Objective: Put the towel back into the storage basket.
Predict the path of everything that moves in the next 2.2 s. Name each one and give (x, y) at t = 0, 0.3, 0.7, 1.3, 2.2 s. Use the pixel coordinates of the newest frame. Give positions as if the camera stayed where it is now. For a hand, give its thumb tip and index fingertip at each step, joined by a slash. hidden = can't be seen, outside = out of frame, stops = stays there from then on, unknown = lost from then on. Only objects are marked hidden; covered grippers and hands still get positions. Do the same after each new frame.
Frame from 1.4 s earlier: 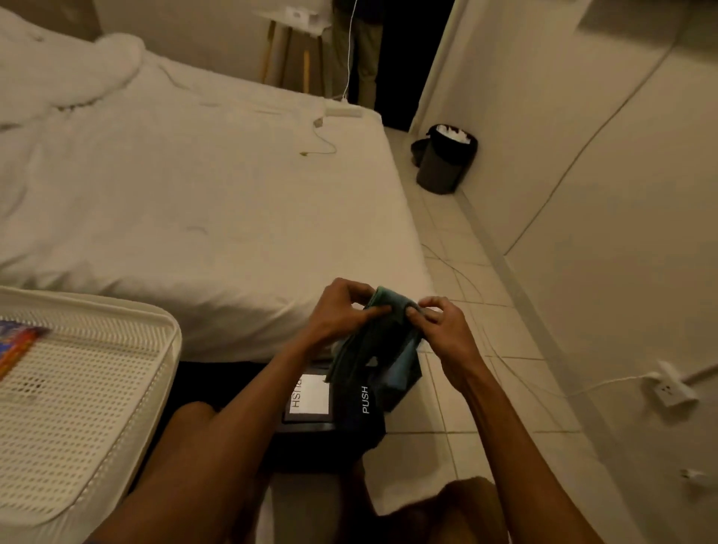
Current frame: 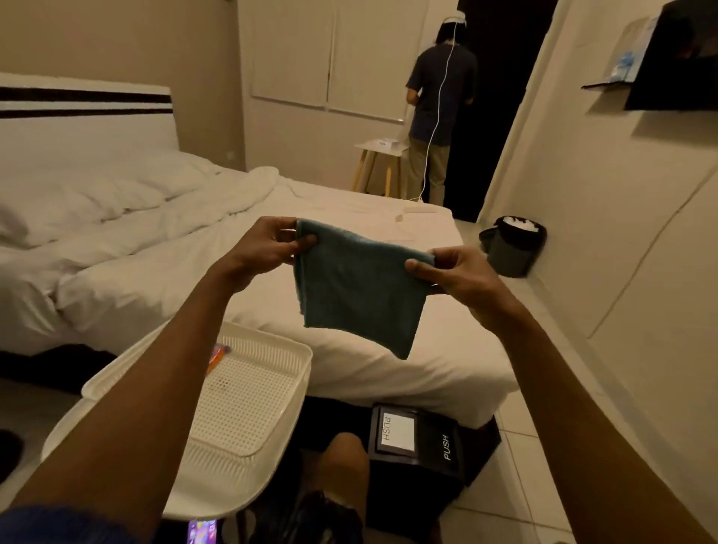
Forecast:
teal towel: (360, 286) (288, 304) (250, 326) (236, 390) (243, 397)
left hand: (315, 236)/(319, 227) (246, 253)/(252, 245) (206, 291)/(212, 288) (173, 414)/(187, 405) (234, 405)/(229, 383)
right hand: (409, 262)/(407, 263) (337, 270)/(335, 275) (294, 305)/(296, 302) (256, 423)/(254, 416) (273, 376)/(281, 363)

